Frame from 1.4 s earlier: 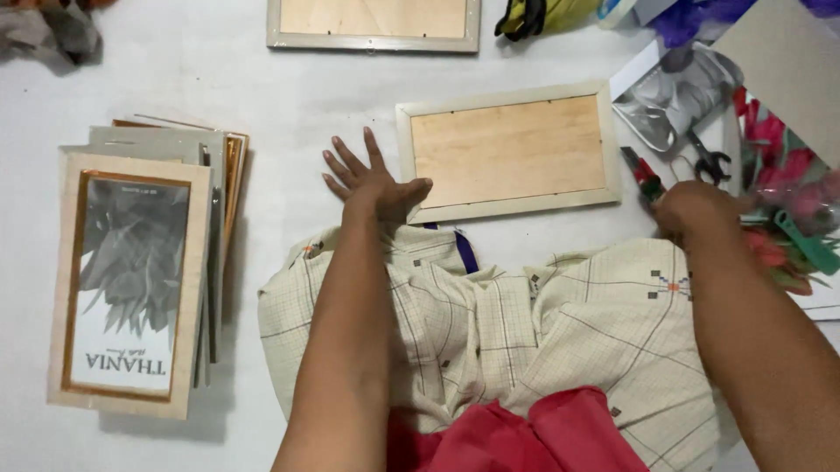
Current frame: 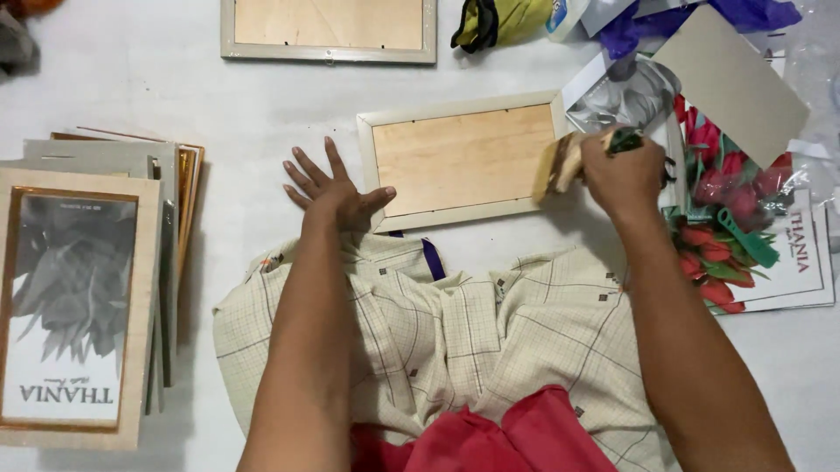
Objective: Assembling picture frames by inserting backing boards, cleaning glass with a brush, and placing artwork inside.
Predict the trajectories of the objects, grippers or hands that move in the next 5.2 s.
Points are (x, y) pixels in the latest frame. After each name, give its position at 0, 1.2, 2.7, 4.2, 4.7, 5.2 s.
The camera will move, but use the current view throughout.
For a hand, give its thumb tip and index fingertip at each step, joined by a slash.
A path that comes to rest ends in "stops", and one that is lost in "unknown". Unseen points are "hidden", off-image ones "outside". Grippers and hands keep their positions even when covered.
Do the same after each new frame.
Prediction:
wide paintbrush with wooden handle: (572, 157) (384, 120) (495, 152) (676, 212) (672, 223) (672, 223)
left hand: (394, 194)/(323, 140) (380, 157)/(330, 141) (403, 205)/(326, 141) stops
right hand: (596, 141)/(599, 159) (404, 94)/(406, 101) (510, 154)/(515, 139) (637, 172)/(659, 168) (658, 167)/(662, 155) (536, 98)/(540, 62)

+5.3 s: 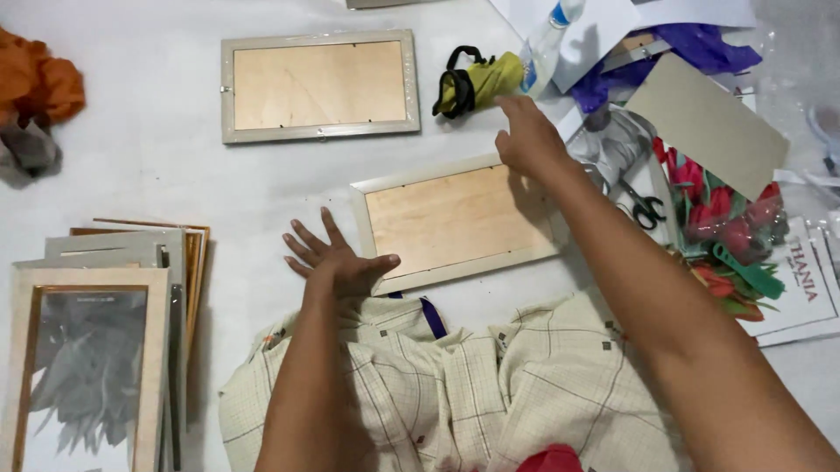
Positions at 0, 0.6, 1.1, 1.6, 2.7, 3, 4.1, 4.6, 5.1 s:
light wooden picture frame with red tulip print: (458, 220) (458, 220) (458, 220) (458, 220) (458, 220) (458, 220) (429, 213) (429, 205) (426, 177)
yellow cloth with black trim: (479, 83) (479, 67) (505, 212) (453, 163) (550, 215) (564, 228) (524, 232) (566, 249) (673, 158)
left hand: (396, 260)/(320, 209) (405, 262)/(326, 212) (405, 258)/(326, 208) (406, 258)/(327, 207) (403, 257)/(326, 206) (401, 259)/(324, 209) (304, 202)/(321, 227) (259, 226)/(257, 201) (333, 242)/(334, 242)
right hand: (502, 135)/(499, 100) (497, 83)/(507, 69) (500, 230)/(520, 200) (446, 198)/(437, 166) (557, 207)/(568, 208) (581, 213)/(581, 191) (528, 209)/(529, 199) (588, 192)/(571, 167) (697, 159)/(706, 142)

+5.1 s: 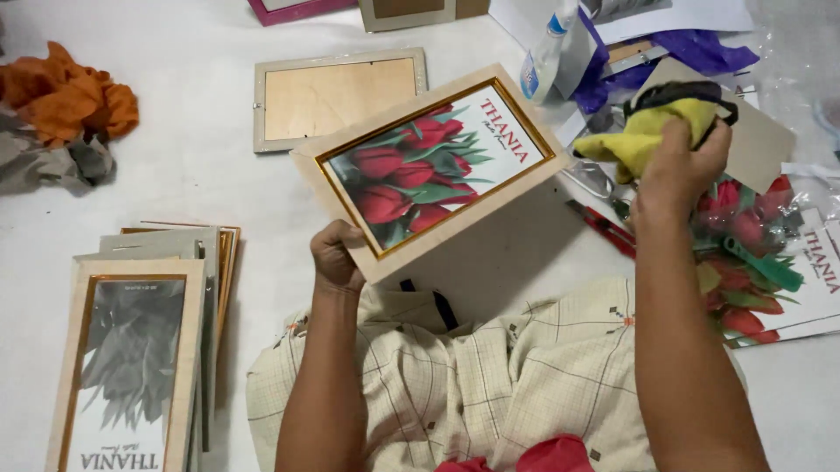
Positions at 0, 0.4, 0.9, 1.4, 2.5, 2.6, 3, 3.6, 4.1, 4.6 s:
light wooden picture frame with red tulip print: (432, 170) (455, 187) (475, 163) (495, 180) (485, 205) (476, 203) (428, 172) (444, 182) (487, 216) (465, 196)
yellow cloth with black trim: (652, 131) (433, 199) (421, 195) (444, 199) (583, 126) (586, 123) (522, 165) (445, 228) (445, 200) (454, 197)
left hand: (352, 232)/(353, 232) (417, 264)/(429, 222) (404, 274)/(416, 233) (416, 268)/(428, 232) (385, 267)/(396, 237) (375, 268)/(386, 240) (357, 255)/(369, 226) (377, 236)/(391, 219) (420, 260)/(425, 237) (388, 256)/(393, 231)
right hand: (679, 131)/(687, 115) (422, 248)/(431, 251) (419, 247)/(406, 218) (431, 245)/(421, 220) (580, 144)/(576, 108) (584, 137)/(582, 98) (518, 189)/(507, 165) (431, 267)/(421, 258) (417, 251)/(402, 223) (427, 254)/(417, 227)

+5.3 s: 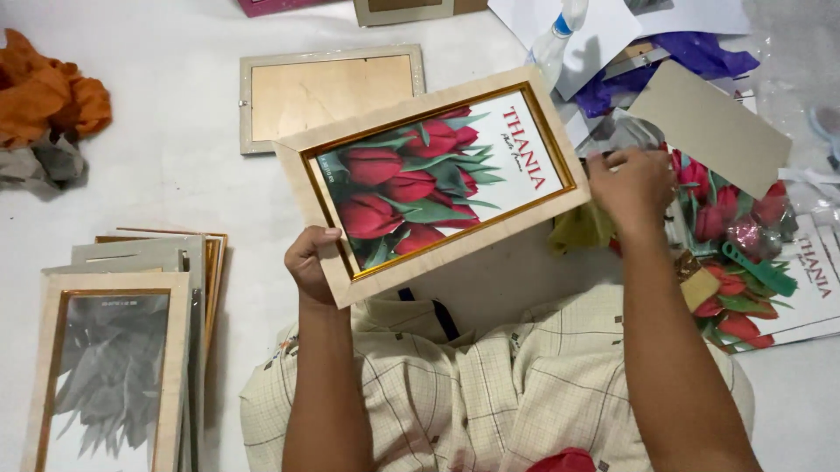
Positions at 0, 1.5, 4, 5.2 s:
light wooden picture frame with red tulip print: (433, 181) (392, 215) (71, 396) (71, 396)
left hand: (322, 248)/(327, 238) (156, 379)/(157, 338) unknown
right hand: (597, 163)/(607, 167) (519, 156)/(516, 156) (317, 240)/(305, 228) (425, 115)/(441, 115)

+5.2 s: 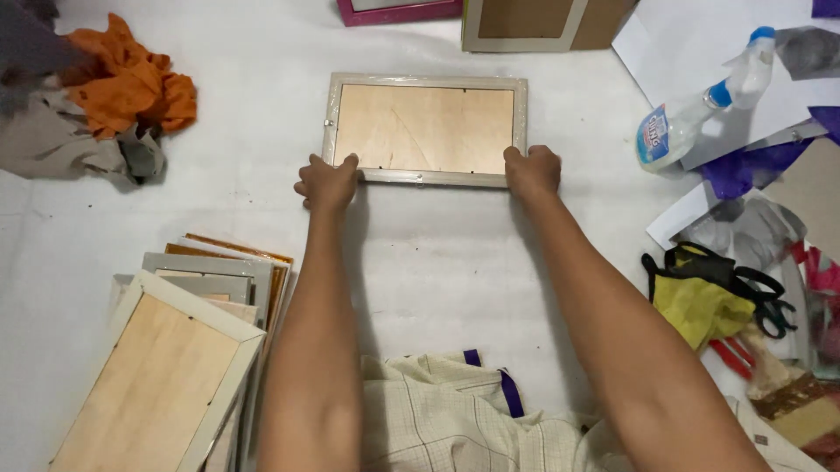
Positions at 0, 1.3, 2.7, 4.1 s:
grey-beige picture frame with metal hangers: (425, 130) (501, 294) (497, 293) (494, 291)
plywood backing board: (425, 128) (499, 293) (496, 292) (492, 290)
left hand: (355, 158)/(315, 160) (405, 283)/(380, 282) (449, 335)/(442, 310) (434, 319)/(438, 309)
right hand: (512, 155)/(527, 154) (594, 293)/(607, 302) (548, 347)/(557, 327) (545, 348)/(550, 329)

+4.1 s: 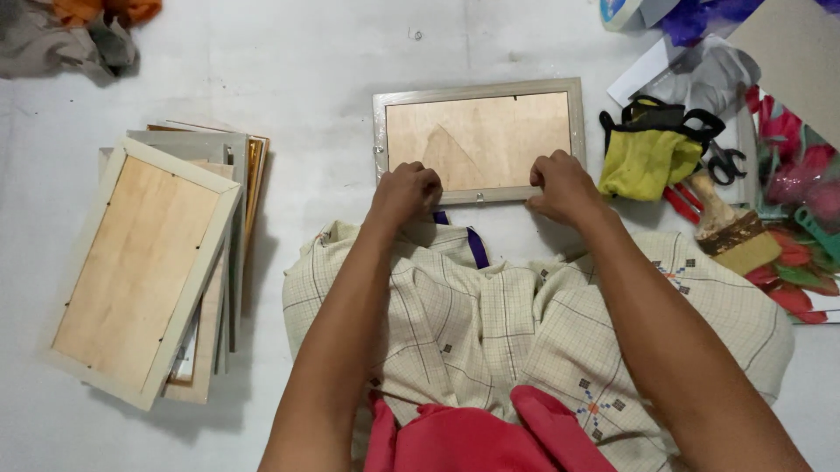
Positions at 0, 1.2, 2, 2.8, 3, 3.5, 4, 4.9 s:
left hand: (432, 193)/(436, 185) (436, 191)/(431, 185) (389, 142)/(383, 151) (379, 117)/(396, 125) (400, 127)/(399, 130) (392, 123)/(397, 129) (367, 107)/(397, 128) (398, 136)/(405, 142)
right hand: (534, 204)/(539, 186) (534, 203)/(539, 187) (549, 163)/(575, 135) (554, 163)/(579, 135) (504, 161)/(528, 124) (398, 177)/(429, 117) (404, 139)/(414, 95) (391, 124)/(416, 102)

